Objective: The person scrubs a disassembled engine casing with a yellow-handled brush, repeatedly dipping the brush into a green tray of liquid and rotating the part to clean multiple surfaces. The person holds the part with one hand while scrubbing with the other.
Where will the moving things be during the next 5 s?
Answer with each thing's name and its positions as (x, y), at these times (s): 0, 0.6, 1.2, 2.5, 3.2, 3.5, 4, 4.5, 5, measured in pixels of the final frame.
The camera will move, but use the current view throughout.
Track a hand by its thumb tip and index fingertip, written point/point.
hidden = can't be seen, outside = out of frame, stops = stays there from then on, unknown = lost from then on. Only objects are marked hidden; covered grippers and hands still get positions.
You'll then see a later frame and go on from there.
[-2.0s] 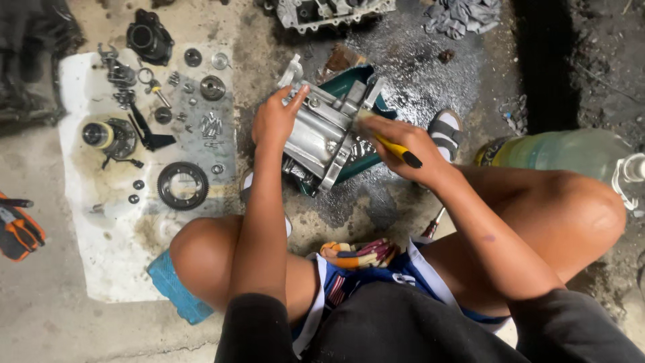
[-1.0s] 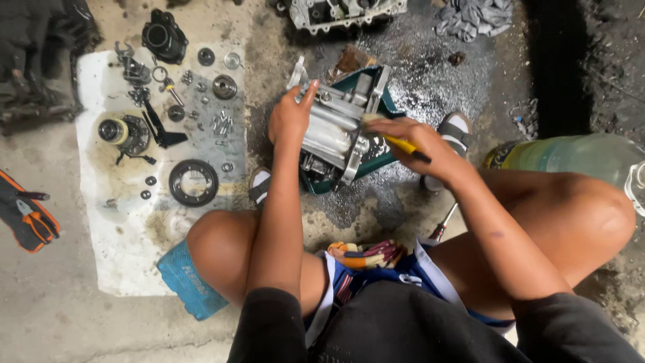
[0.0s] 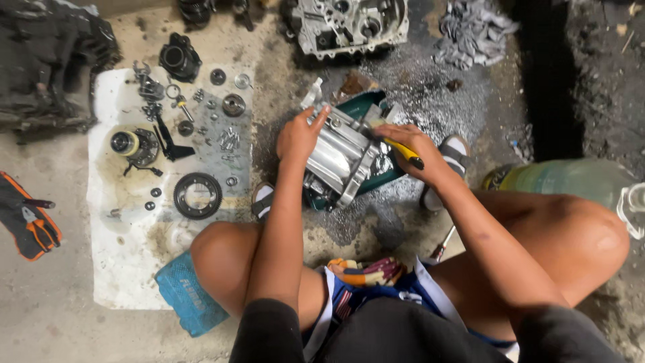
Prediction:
ribbed silver engine casing: (343, 153) (344, 151) (351, 149) (347, 150) (335, 149) (326, 150) (322, 155) stops
yellow-handled brush: (397, 147) (395, 138) (400, 141) (402, 132) (420, 130) (397, 149) (379, 153) (374, 153) (374, 156)
left hand: (330, 107)/(313, 109) (333, 107)/(315, 109) (340, 106)/(321, 107) (334, 107)/(314, 107) (318, 108)/(303, 110) (310, 113)/(296, 114) (303, 116)/(291, 118) (298, 113)/(288, 118) (298, 113)/(285, 122)
right hand: (400, 152)/(380, 131) (388, 136)/(386, 122) (392, 143)/(390, 138) (391, 135)/(387, 125) (408, 132)/(410, 126) (385, 153)/(392, 149) (358, 143)/(358, 142) (357, 137)/(354, 146) (359, 133)/(352, 143)

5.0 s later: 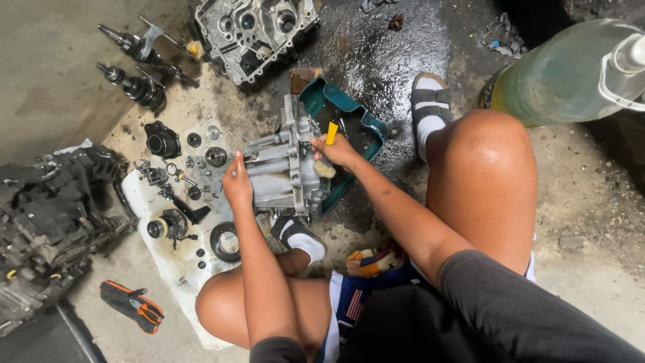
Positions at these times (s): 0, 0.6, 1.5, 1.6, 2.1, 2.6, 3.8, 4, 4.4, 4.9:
ribbed silver engine casing: (280, 171) (304, 165) (352, 133) (352, 131) (352, 121) (348, 122) (325, 130) (328, 128) (332, 127) (324, 128)
yellow-handled brush: (329, 144) (345, 132) hidden hidden hidden hidden hidden hidden hidden hidden
left hand: (239, 146)/(241, 155) (267, 146)/(259, 150) (342, 90)/(312, 102) (340, 89)/(315, 100) (347, 95)/(316, 92) (331, 107)/(308, 102) (307, 129)/(281, 121) (314, 122)/(290, 113) (318, 118)/(294, 105) (307, 121)/(259, 121)
right hand: (300, 133)/(303, 144) (319, 129)/(319, 138) (318, 128)/(312, 126) (324, 130)/(321, 123) (346, 91)/(333, 95) (343, 95)/(330, 98) (324, 104)/(311, 97) (322, 103)/(310, 93) (328, 92)/(318, 86) (321, 97)/(316, 100)

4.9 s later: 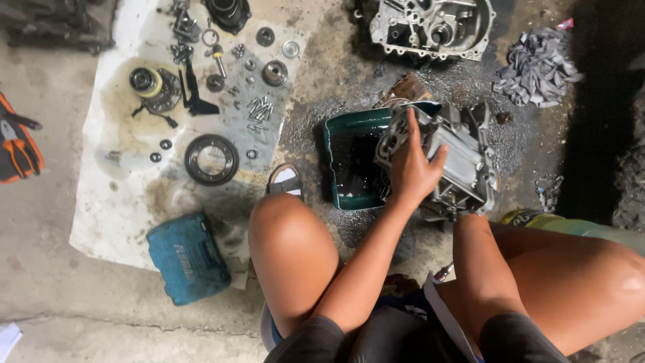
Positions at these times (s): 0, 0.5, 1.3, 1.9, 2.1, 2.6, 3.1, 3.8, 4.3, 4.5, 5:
ribbed silver engine casing: (445, 161) (382, 156) (354, 148) (354, 142) (362, 145) (376, 147) (374, 149) (406, 155) (403, 149) (390, 155) (393, 158)
yellow-handled brush: hidden (434, 155) (415, 163) (404, 140) (408, 144) (427, 149) (471, 153) (446, 160) (503, 144) (442, 175) (413, 171)
left hand: (447, 146)/(406, 107) (353, 117)/(330, 98) (313, 111)/(308, 101) (324, 106)/(313, 96) (336, 104)/(322, 88) (355, 104)/(337, 86) (357, 111)/(331, 91) (396, 113)/(367, 87) (383, 112)/(351, 90) (370, 119)/(341, 98) (370, 125)/(343, 101)
right hand: (461, 135)/(448, 132) (420, 131)/(407, 141) (419, 134)/(398, 137) (395, 125)/(392, 119) (399, 126)/(393, 124) (417, 126)/(408, 122) (482, 127)/(454, 133) (436, 166)/(437, 156) (477, 126)/(489, 120) (433, 153)/(430, 155) (384, 191)/(399, 174)

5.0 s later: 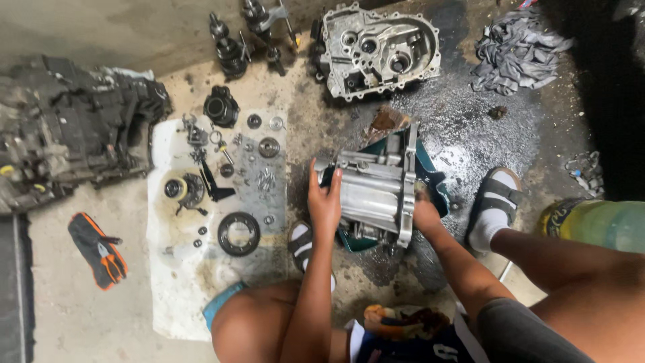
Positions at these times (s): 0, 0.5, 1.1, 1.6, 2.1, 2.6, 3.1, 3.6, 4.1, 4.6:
ribbed silver engine casing: (373, 194) (374, 193) (379, 186) (381, 183) (393, 183) (393, 177) (393, 180) (380, 190) (372, 189) (371, 189)
yellow-handled brush: (419, 192) (433, 184) (407, 207) (412, 180) (411, 172) (415, 203) (410, 185) (400, 189) (389, 202) (386, 205)
left hand: (339, 172)/(313, 158) (340, 172)/(316, 157) (347, 165)/(318, 153) (347, 158)/(316, 149) (366, 154)/(334, 142) (367, 152)/(334, 140) (373, 155)/(341, 140) (361, 155)/(327, 137) (349, 167)/(325, 151) (348, 170)/(324, 152)
right hand: (395, 219)/(407, 197) (409, 181)/(411, 181) (411, 222)/(390, 214) (423, 198)/(405, 189) (408, 183)/(420, 175) (420, 207)/(411, 192) (414, 200)/(412, 180) (405, 201)/(403, 182) (391, 203)/(392, 190) (387, 213)/(389, 200)

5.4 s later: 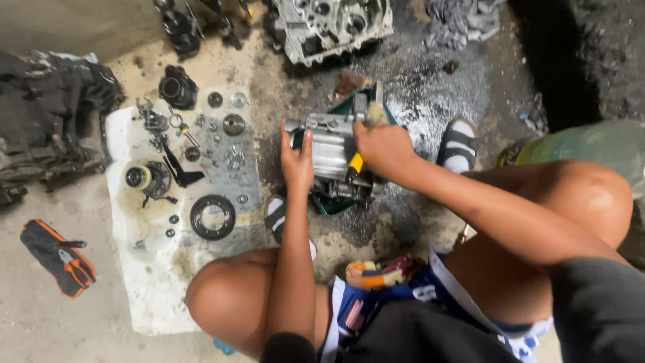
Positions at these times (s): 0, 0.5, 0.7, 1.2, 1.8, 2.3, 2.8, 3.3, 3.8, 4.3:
ribbed silver engine casing: (335, 153) (336, 150) (339, 146) (345, 143) (339, 152) (337, 152) (334, 152) (334, 147) (339, 150) (343, 150)
yellow-handled brush: (362, 149) (359, 156) (358, 174) (354, 187) (360, 173) (354, 182) (346, 189) (345, 184) (355, 167) (371, 144)
right hand: (362, 156)/(361, 142) (354, 159)/(356, 149) (363, 166)/(355, 151) (362, 167)/(353, 154) (361, 171)/(359, 162) (360, 171)/(348, 156) (355, 174)/(349, 163) (355, 172)/(349, 160) (363, 168)/(358, 153) (377, 153)/(373, 135)

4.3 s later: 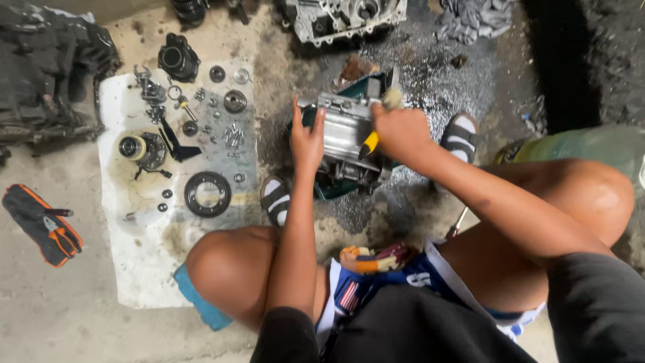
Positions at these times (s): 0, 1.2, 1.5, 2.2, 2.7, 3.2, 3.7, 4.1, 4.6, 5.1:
ribbed silver engine casing: (347, 135) (361, 138) (363, 133) (363, 133) (361, 131) (357, 131) (359, 127) (360, 128) stops
yellow-handled brush: (377, 130) (387, 110) (390, 102) (386, 124) (381, 123) (384, 108) (386, 101) (383, 122) (388, 102) (393, 93)
left hand: (323, 112)/(295, 94) (337, 102)/(307, 83) (337, 101)/(307, 83) (339, 100)/(311, 83) (335, 99)/(305, 82) (332, 98)/(301, 82) (334, 98)/(303, 83) (332, 98)/(304, 83) stops
right hand: (381, 140)/(379, 121) (380, 126)/(384, 105) (379, 122)/(389, 103) (379, 129)/(392, 128) (372, 128)/(381, 126) (375, 119)/(377, 108) (382, 114)/(380, 93) (373, 120)/(377, 116) (379, 103)/(383, 98) (390, 116)/(385, 89)

